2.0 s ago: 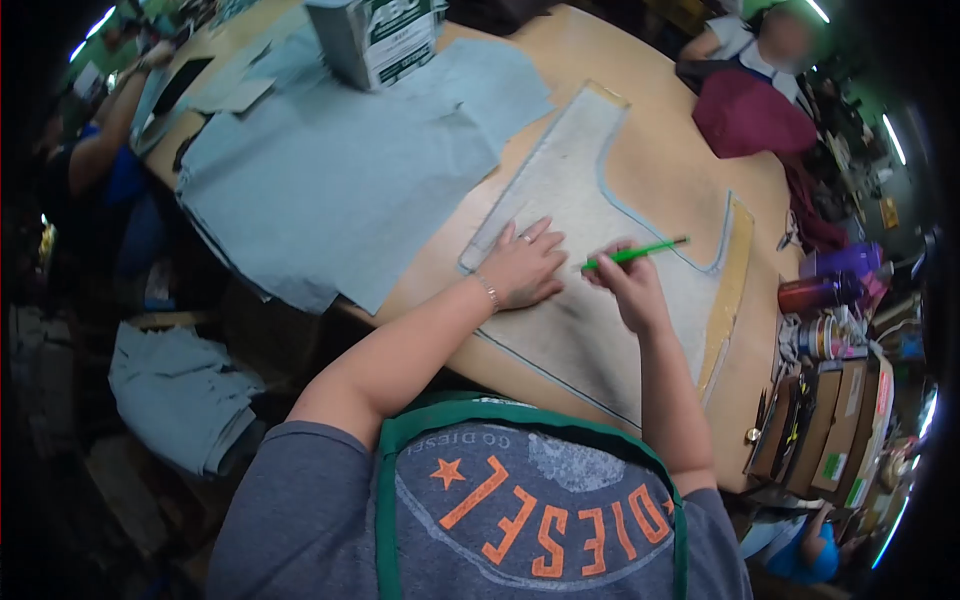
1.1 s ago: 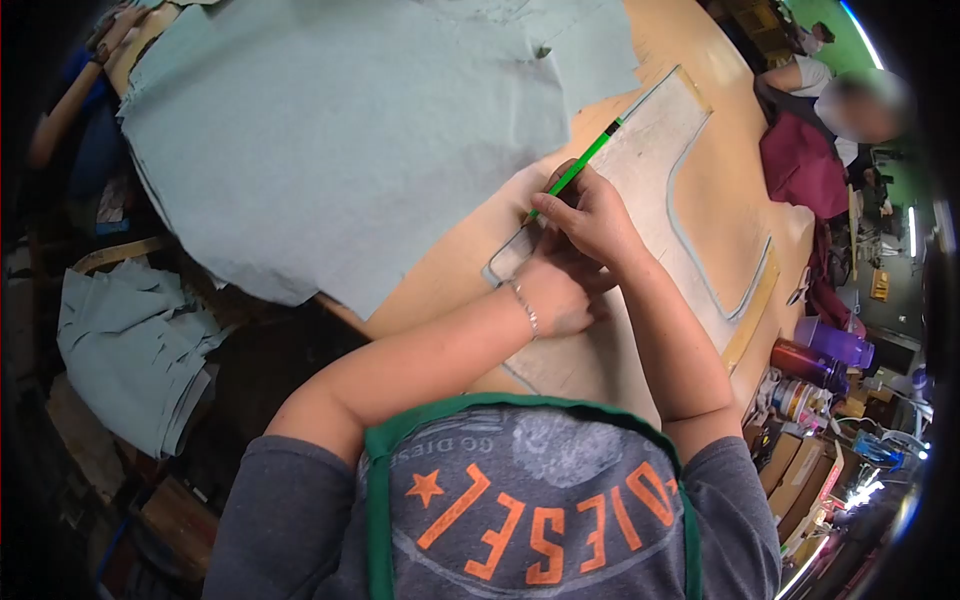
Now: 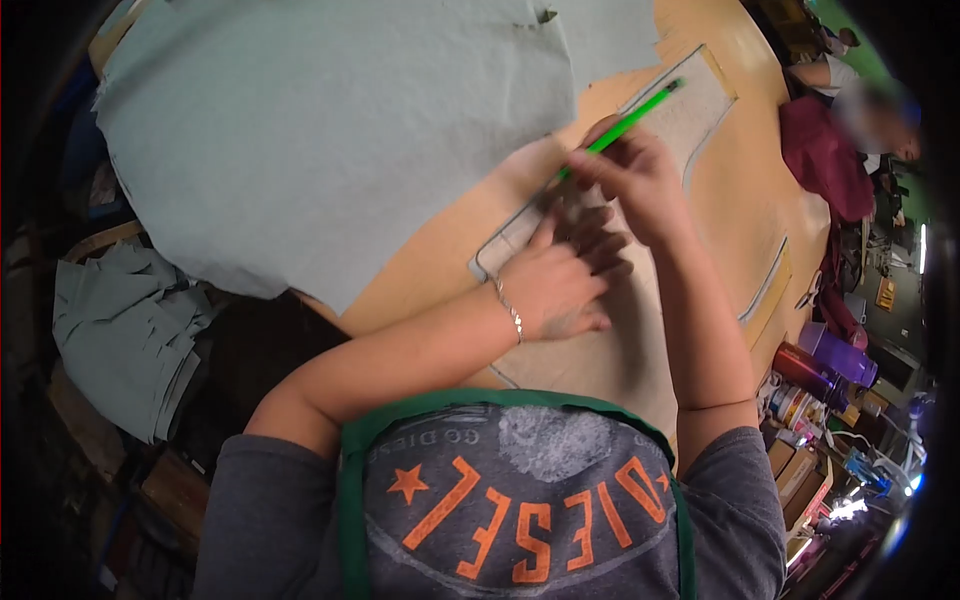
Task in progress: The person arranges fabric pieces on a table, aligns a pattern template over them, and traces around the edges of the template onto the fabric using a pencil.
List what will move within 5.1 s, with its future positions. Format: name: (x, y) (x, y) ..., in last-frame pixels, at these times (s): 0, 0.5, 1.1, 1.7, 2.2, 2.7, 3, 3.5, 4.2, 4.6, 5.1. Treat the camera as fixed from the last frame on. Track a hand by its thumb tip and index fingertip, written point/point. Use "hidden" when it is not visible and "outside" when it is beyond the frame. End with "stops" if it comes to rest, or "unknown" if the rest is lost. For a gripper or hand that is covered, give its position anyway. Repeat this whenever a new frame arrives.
green pencil: (618, 129) (570, 161) (747, 77) (569, 149) (657, 105) (749, 53) (780, 238) (678, 461) (684, 449) (794, 242) (750, 56)
left hand: (604, 321)/(623, 267) (600, 320)/(616, 264) (609, 321)/(633, 267) (605, 319)/(622, 259) (606, 322)/(629, 267) (612, 322)/(634, 268) (611, 327)/(634, 266) (603, 326)/(625, 266) (659, 249)/(655, 221) (718, 143)/(720, 128) (720, 114)/(722, 86)
right hand: (581, 147)/(592, 139) (526, 193)/(539, 188) (716, 72)/(715, 71) (527, 189)/(540, 175) (615, 121)/(626, 117) (724, 46)/(725, 48) (768, 214)/(765, 216) (678, 448)/(673, 446) (676, 438)/(675, 437) (782, 225)/(772, 222) (728, 42)/(726, 44)

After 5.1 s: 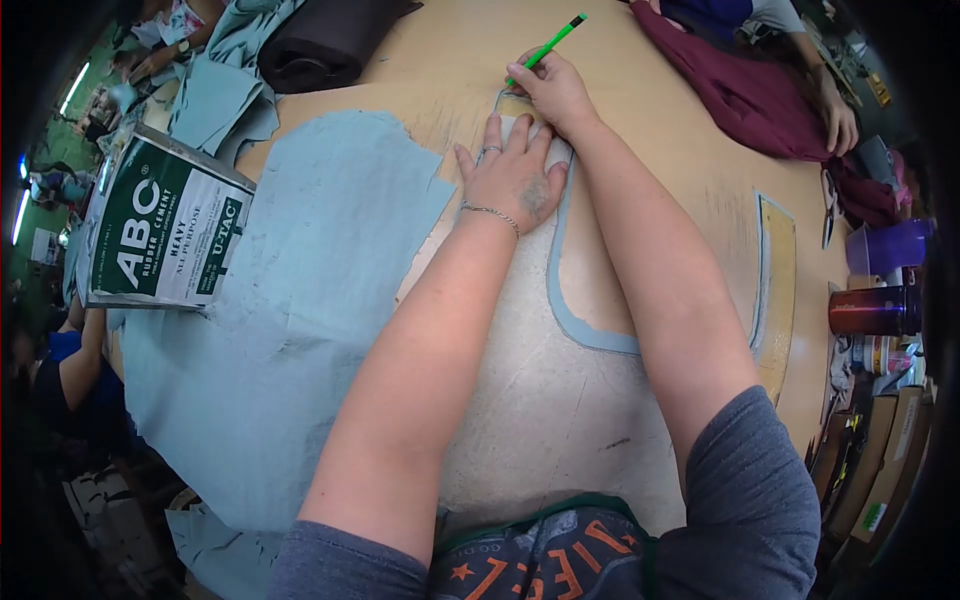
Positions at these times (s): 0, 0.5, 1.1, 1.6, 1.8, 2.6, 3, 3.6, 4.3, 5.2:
green pencil: (545, 51) (560, 49) (633, 94) (590, 191) (573, 320) (792, 326) (792, 191) (632, 92) (554, 313) (798, 281)
right hand: (510, 66)/(516, 66) (527, 74)/(533, 74) (593, 99)/(597, 100) (567, 192)/(573, 185) (553, 305)/(562, 300) (764, 336)/(765, 331) (770, 203)/(770, 204) (595, 98)/(599, 103) (557, 304)/(562, 297) (773, 297)/(773, 292)

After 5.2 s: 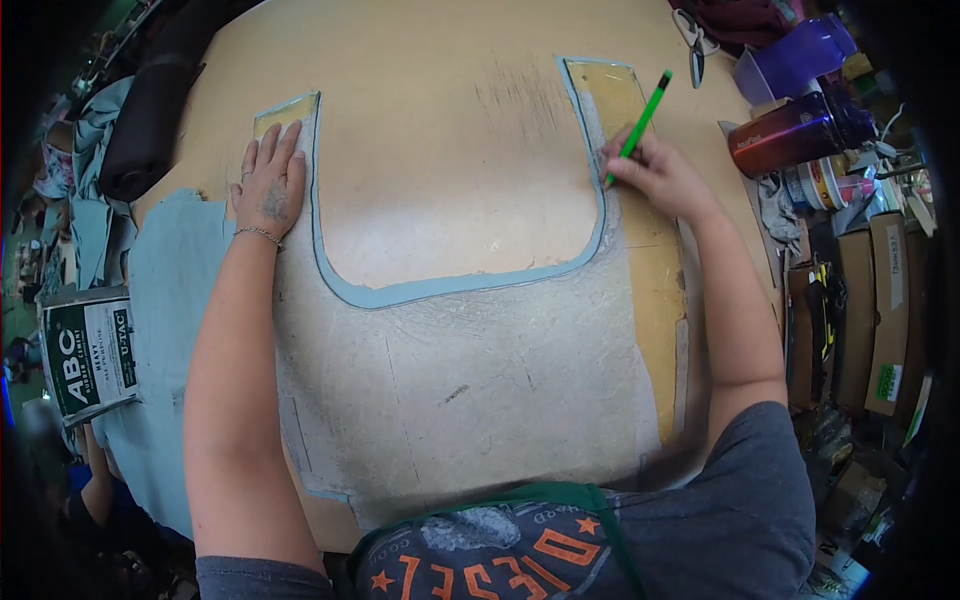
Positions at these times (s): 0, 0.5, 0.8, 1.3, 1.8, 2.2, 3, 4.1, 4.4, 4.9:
green pencil: (638, 129) (594, 23) (621, 19) (614, 17) (614, 28) (649, 33) (680, 71) (764, 273) (688, 74) (720, 192)
right hand: (607, 162)/(608, 156) (579, 28)/(578, 30) (602, 19)/(598, 22) (580, 22)/(587, 25) (577, 34)/(585, 35) (606, 38)/(610, 41) (646, 70)/(655, 71) (737, 253)/(736, 253) (652, 67)/(654, 70) (682, 173)/(687, 173)

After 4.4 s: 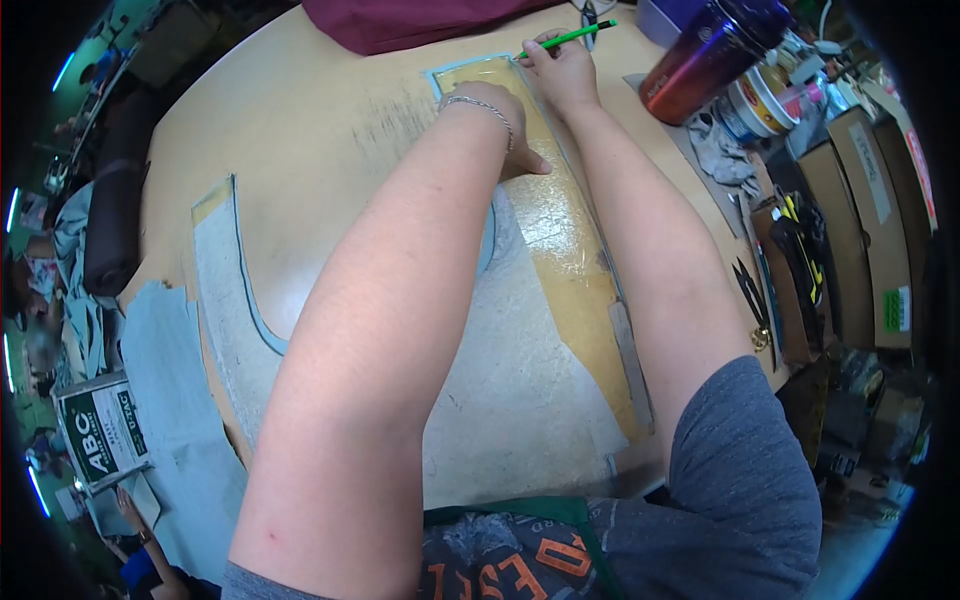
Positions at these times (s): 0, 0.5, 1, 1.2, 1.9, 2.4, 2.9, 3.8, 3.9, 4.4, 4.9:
green pencil: (566, 39) (622, 152) (621, 170) (675, 301) (693, 350) (724, 484) (630, 349) (621, 379) (630, 386) (740, 336) (631, 387)
U-shaped pattern template: (465, 397) (465, 397) (465, 397) (465, 397) (465, 397) (465, 397) (465, 397) (423, 453) (424, 457) (526, 394) (518, 398)
light blue U-shaped fabric piece: (274, 340) (274, 340) (274, 340) (274, 340) (274, 340) (274, 340) (274, 340) (274, 340) (274, 340) (286, 428) (292, 444)
left hand: (543, 177)/(494, 127) (547, 182)/(491, 111) (607, 357)/(591, 267) (603, 363)/(588, 261) (614, 405)/(620, 381) (620, 453)/(626, 423) (281, 473)/(260, 462) (255, 494)/(249, 468) (255, 498)/(248, 470) (310, 482)/(260, 478) (314, 484)/(297, 491)
right hand: (524, 46)/(530, 49) (571, 146)/(579, 144) (589, 175)/(598, 174) (633, 288)/(641, 284) (657, 372)/(666, 367) (685, 503)/(689, 488) (645, 378)/(649, 361) (622, 429)/(630, 375) (626, 434)/(635, 374) (726, 363)/(739, 359) (651, 396)/(664, 398)

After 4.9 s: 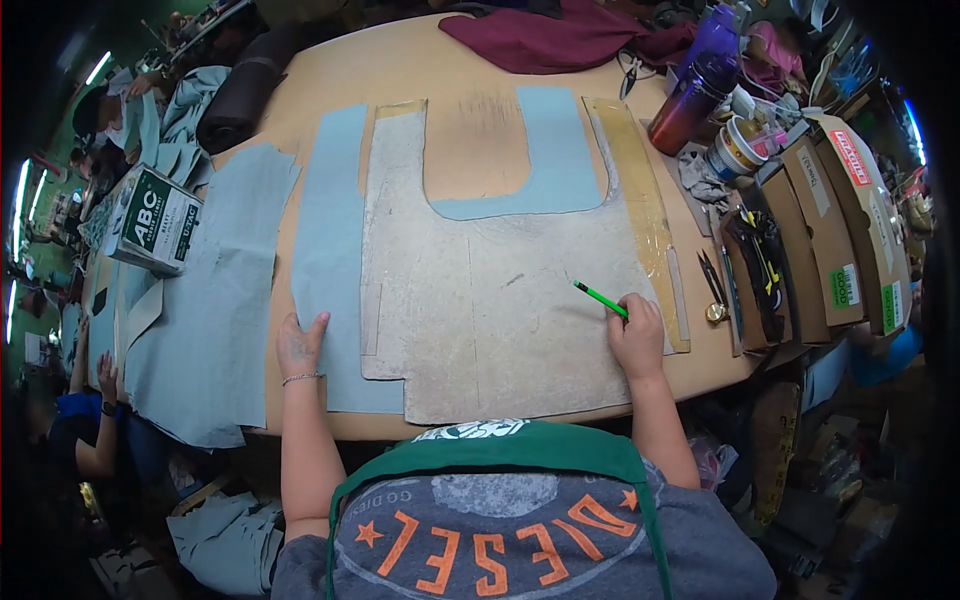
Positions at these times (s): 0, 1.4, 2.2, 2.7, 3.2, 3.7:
green pencil: (598, 297) (609, 247) (590, 264) (564, 277) (375, 251) (652, 260)
light blue U-shaped fabric piece: (333, 270) (171, 517) hidden hidden hidden hidden
light blue U-shaped fabric piece: (210, 315) (210, 315) (210, 315) (231, 332) (321, 364) (453, 318)
left hand: (328, 314)/(306, 323) (196, 598)/outside (195, 366)/(183, 352) (208, 282)/(208, 279) (237, 329)/(227, 311) (262, 351)/(226, 335)
right hand: (614, 310)/(624, 312) (606, 266)/(627, 268) (586, 280)/(605, 284) (564, 288)/(579, 296) (339, 317)/(358, 307) (621, 290)/(647, 290)

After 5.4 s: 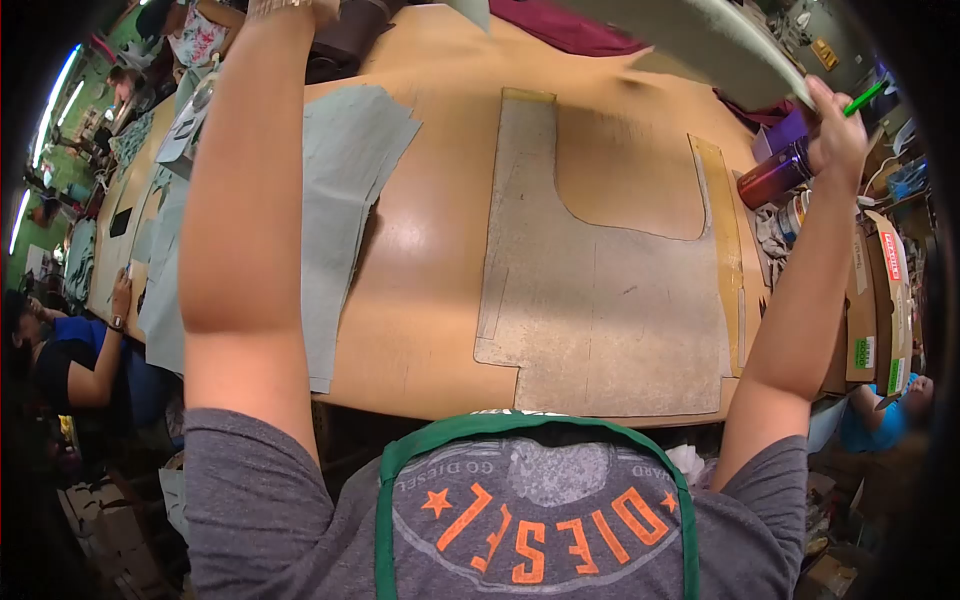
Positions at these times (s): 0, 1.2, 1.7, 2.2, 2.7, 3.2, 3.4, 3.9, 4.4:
green pencil: (861, 100) (747, 285) (807, 265) (882, 290) (866, 247) (853, 218) (852, 210) (842, 250) (739, 277)
U-shaped pattern template: (612, 300) (696, 338) (748, 288) (773, 202) (760, 151) (759, 124) (745, 124) (669, 149) (573, 268)
light blue U-shaped fabric piece: (705, 37) (548, 269) (567, 268) (547, 274) (547, 274) (519, 281) (505, 289) stops
left hand: outside (507, 316)/(491, 259) (537, 341)/(522, 269) unknown
right hand: (811, 77)/(829, 97) (740, 294)/(749, 302) (785, 275)/(786, 260) (855, 265)/(858, 261) (841, 217)/(841, 217) (830, 183)/(839, 182) (828, 177)/(834, 174) (819, 238)/(804, 215) (714, 281)/(714, 270)

